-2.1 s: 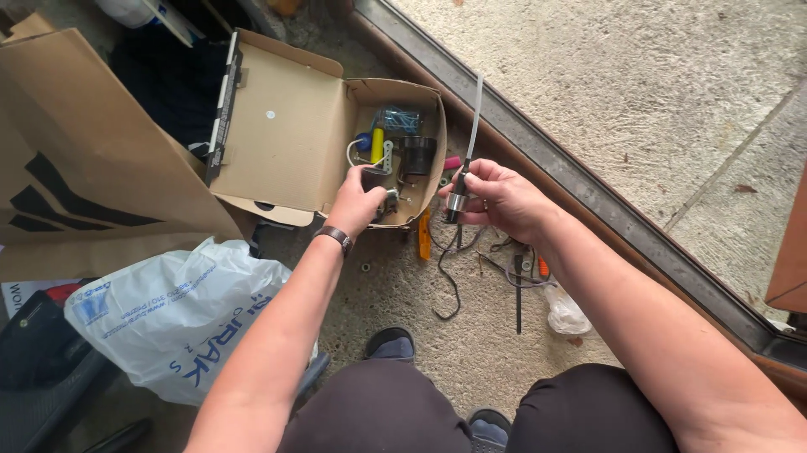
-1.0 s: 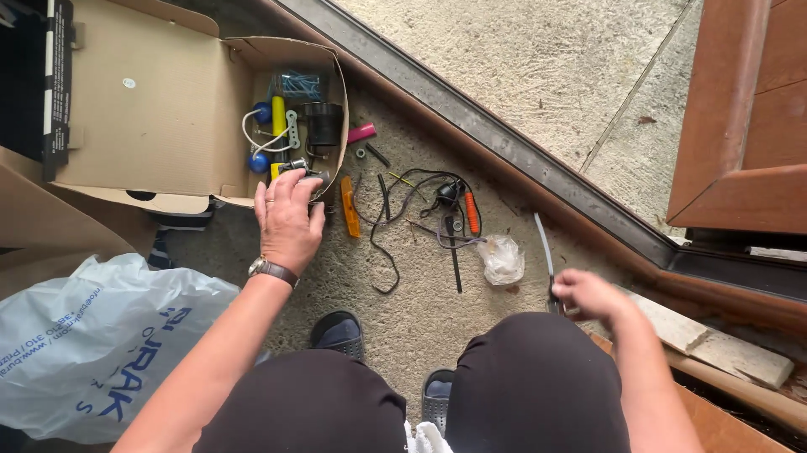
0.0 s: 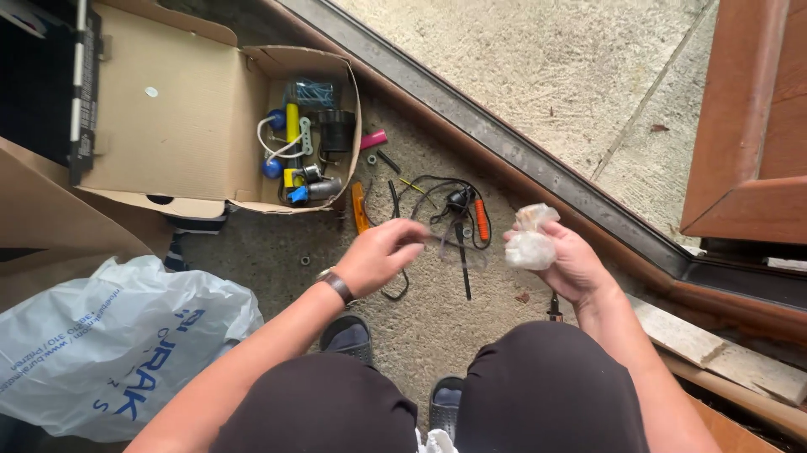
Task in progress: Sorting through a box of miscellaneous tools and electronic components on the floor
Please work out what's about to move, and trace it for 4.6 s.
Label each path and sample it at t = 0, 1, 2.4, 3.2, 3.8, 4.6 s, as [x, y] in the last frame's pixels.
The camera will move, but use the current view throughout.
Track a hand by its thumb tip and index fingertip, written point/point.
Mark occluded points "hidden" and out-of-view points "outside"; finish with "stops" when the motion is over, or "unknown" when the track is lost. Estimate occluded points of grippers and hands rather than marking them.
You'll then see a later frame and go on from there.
small crumpled white plastic bag: [531, 239] [447, 201] [451, 231] [444, 230] [421, 176] hidden
purple-grey shoelace: [444, 245] [464, 273] stops
left hand: [421, 249]/[425, 238] [409, 182]/[420, 189] [438, 192]/[452, 210] [440, 204]/[442, 195] [414, 169]/[419, 153] [371, 180]/[380, 177]
right hand: [531, 233]/[518, 221] [503, 186]/[492, 179] [495, 207]/[477, 193] [474, 215]/[471, 214] [467, 192]/[473, 174] [538, 165]/[539, 160]

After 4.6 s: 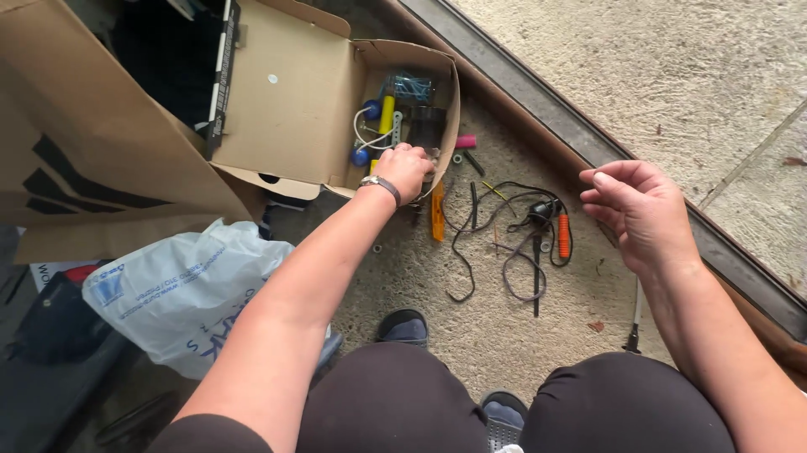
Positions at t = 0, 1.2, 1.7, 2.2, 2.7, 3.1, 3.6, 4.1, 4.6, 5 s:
purple-grey shoelace: [523, 277] [523, 277] [523, 277] [523, 277] [523, 277] [523, 277] [523, 277] [491, 274] [500, 278] [501, 287]
black shoelace: [459, 249] [459, 249] [459, 249] [459, 249] [459, 249] [459, 249] [459, 249] [443, 215] [447, 233] [440, 251]
small bristle brush: [417, 214] [397, 220] [404, 225] [431, 255] [423, 201] [376, 136] [375, 114] stops
long black rod: [536, 277] [536, 277] [536, 277] [517, 258] [422, 167] [365, 150] hidden hidden hidden hidden
left hand: [418, 173]/[427, 172] [405, 222]/[394, 218] [408, 238]/[396, 234] [418, 269]/[424, 256] [416, 197]/[425, 183] [369, 142]/[374, 129] [431, 252]/[444, 227] [433, 275]/[445, 265] [430, 316]/[437, 306] [423, 350]/[429, 343]
right hand: [601, 176]/[602, 171] [535, 253]/[539, 244] [538, 255]/[541, 253] [530, 266]/[540, 263] [468, 176]/[466, 178] [394, 109]/[389, 112] [469, 242]/[487, 236] [504, 241]/[504, 236] [526, 262]/[518, 265] [488, 198]/[496, 192]

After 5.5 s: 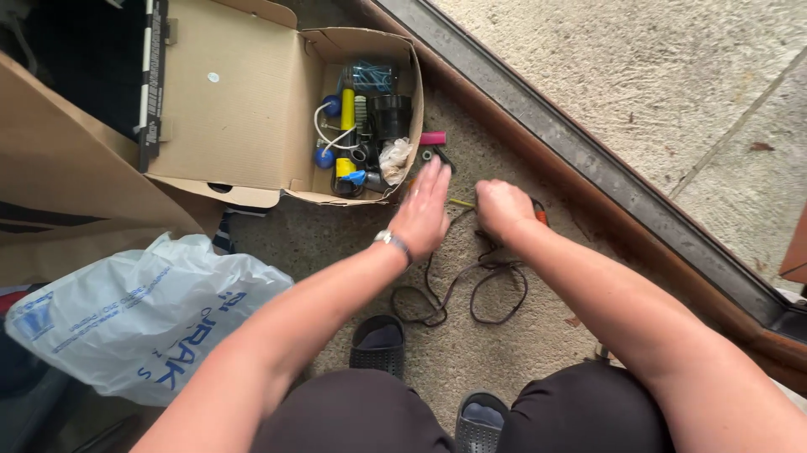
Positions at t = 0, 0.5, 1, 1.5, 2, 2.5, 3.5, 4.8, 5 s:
orange ribbed wall plug: [541, 216] [541, 216] [541, 216] [541, 216] [541, 216] [541, 216] [541, 216] [395, 177] [346, 124]
thin yellow stick: [462, 203] [494, 191] [540, 175] [562, 174] [429, 244] [440, 224] [398, 207] hidden hidden
silver metal nut: [427, 155] [435, 181] [441, 204] [453, 209] [443, 237] [454, 228] hidden hidden hidden
pink lighter: [432, 138] [444, 169] [453, 195] [447, 193] stops
short black strip: [437, 216] [436, 224] [436, 232] hidden hidden hidden [425, 239] stops
left hand: [439, 211]/[446, 168] [440, 181]/[446, 164] [436, 216]/[433, 197] [450, 213]/[448, 203] [431, 213]/[445, 231] [426, 199]/[467, 210] [397, 196]/[404, 215] [407, 160]/[412, 154] [364, 116]/[368, 114]
right hand: [483, 203]/[486, 198] [499, 213]/[504, 206] [537, 197]/[545, 191] [543, 201]/[537, 196] [475, 225]/[460, 209] [536, 190]/[536, 187] [574, 231]/[569, 237] [471, 224]/[464, 225] [517, 194]/[513, 195]

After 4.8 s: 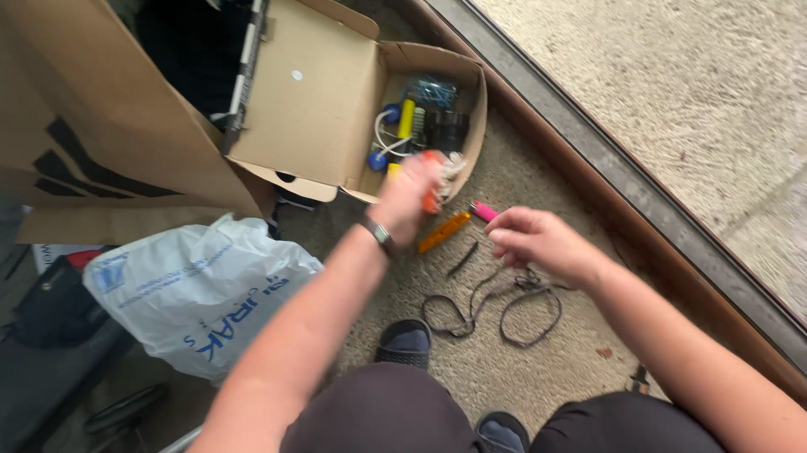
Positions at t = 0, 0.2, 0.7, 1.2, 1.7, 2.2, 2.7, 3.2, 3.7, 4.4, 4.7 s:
amber plastic reflector: [444, 232] [444, 232] [444, 232] [444, 232] [451, 247] [439, 227] [471, 225] [468, 224] [454, 196] [403, 112] [394, 124]
orange ribbed wall plug: [431, 182] [387, 127] [415, 134] [404, 119] stops
short black strip: [463, 259] [463, 259] [463, 259] [463, 259] [457, 233] [459, 213] [504, 225] [501, 217] [473, 184] hidden hidden
short black strip: [523, 237] [523, 237] [523, 237] [523, 237] [507, 239] [514, 217] [513, 222] [504, 222] [472, 188] hidden hidden
black round socket fitting: [560, 238] [560, 238] hidden hidden hidden hidden hidden hidden hidden hidden [547, 205]
left hand: [438, 168]/[443, 163] [398, 123]/[402, 122] [414, 130]/[409, 108] [425, 243]/[431, 211] [445, 260]/[435, 239] [451, 225]/[456, 224] [487, 238]/[492, 231] [489, 239]/[487, 233] [472, 198]/[470, 196] [410, 123]/[392, 106] [416, 132]/[413, 116]
right hand: [496, 237]/[488, 237] [542, 212]/[536, 213] [545, 220]/[542, 222] [538, 237]/[538, 228] [528, 240]/[523, 233] [509, 231]/[507, 235] [505, 236]/[500, 234] [498, 241]/[498, 238] [493, 227]/[496, 216] [517, 234]/[536, 216] [543, 221]/[545, 208]

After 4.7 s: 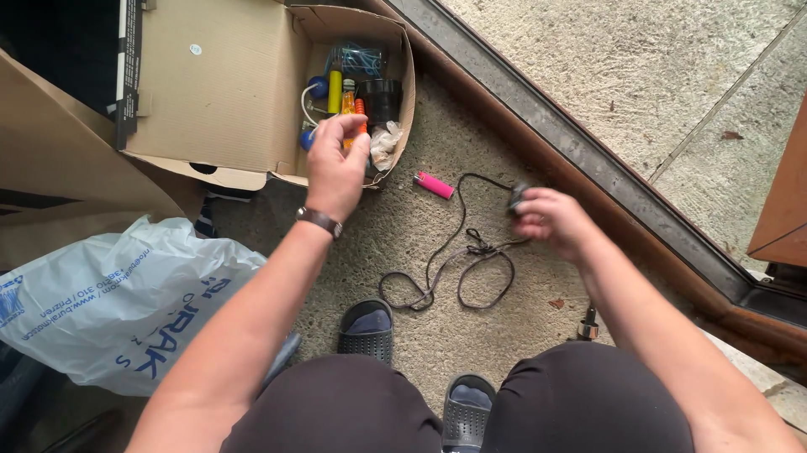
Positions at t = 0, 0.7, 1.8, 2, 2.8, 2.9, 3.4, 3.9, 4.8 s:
soap dispenser pump with tube: [589, 323] [589, 323] [589, 323] [610, 336] [586, 316] [569, 311] [342, 232] [80, 387] hidden
pink lighter: [435, 185] [435, 185] [429, 213] [424, 224] [388, 155] [372, 145] [335, 128] stops
black round socket fitting: [518, 198] [357, 142] [365, 161] stops
left hand: [369, 138]/[364, 120] [372, 154]/[354, 109] [409, 220]/[420, 210] [403, 224]/[410, 220] [389, 158]/[391, 156] [372, 144]/[371, 143] [371, 194]/[394, 186] [247, 289]/[246, 267] [334, 251]/[331, 241]
right hand: [516, 214]/[517, 199] [493, 219]/[495, 207] [542, 344]/[538, 344] [585, 309]/[599, 315] [587, 270]/[572, 276] [578, 254]/[563, 263] [418, 163]/[402, 171] [349, 150]/[334, 162] [519, 162]/[516, 163]

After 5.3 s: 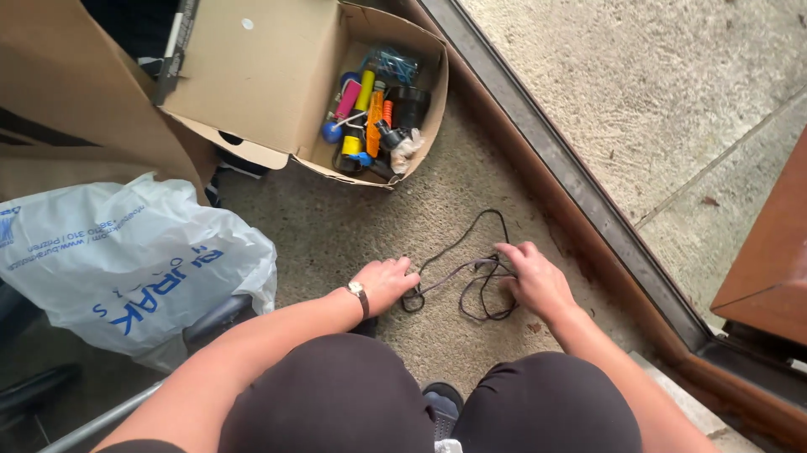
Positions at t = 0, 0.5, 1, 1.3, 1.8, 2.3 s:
purple-grey shoelace: [484, 284] [485, 233] [483, 236] [447, 240] [381, 247] [298, 180]
black shoelace: [444, 252] [434, 251] [434, 248] [430, 295] [425, 279] [361, 255]
left hand: [398, 286]/[409, 280] [380, 230]/[372, 229] [397, 253]/[396, 243] [430, 244]/[434, 222] [384, 245]/[383, 241] [316, 166]/[309, 167]
right hand: [504, 281]/[503, 247] [525, 232]/[526, 231] [500, 250]/[515, 242] [425, 268]/[427, 262] [423, 231]/[405, 216] [418, 181]/[441, 157]

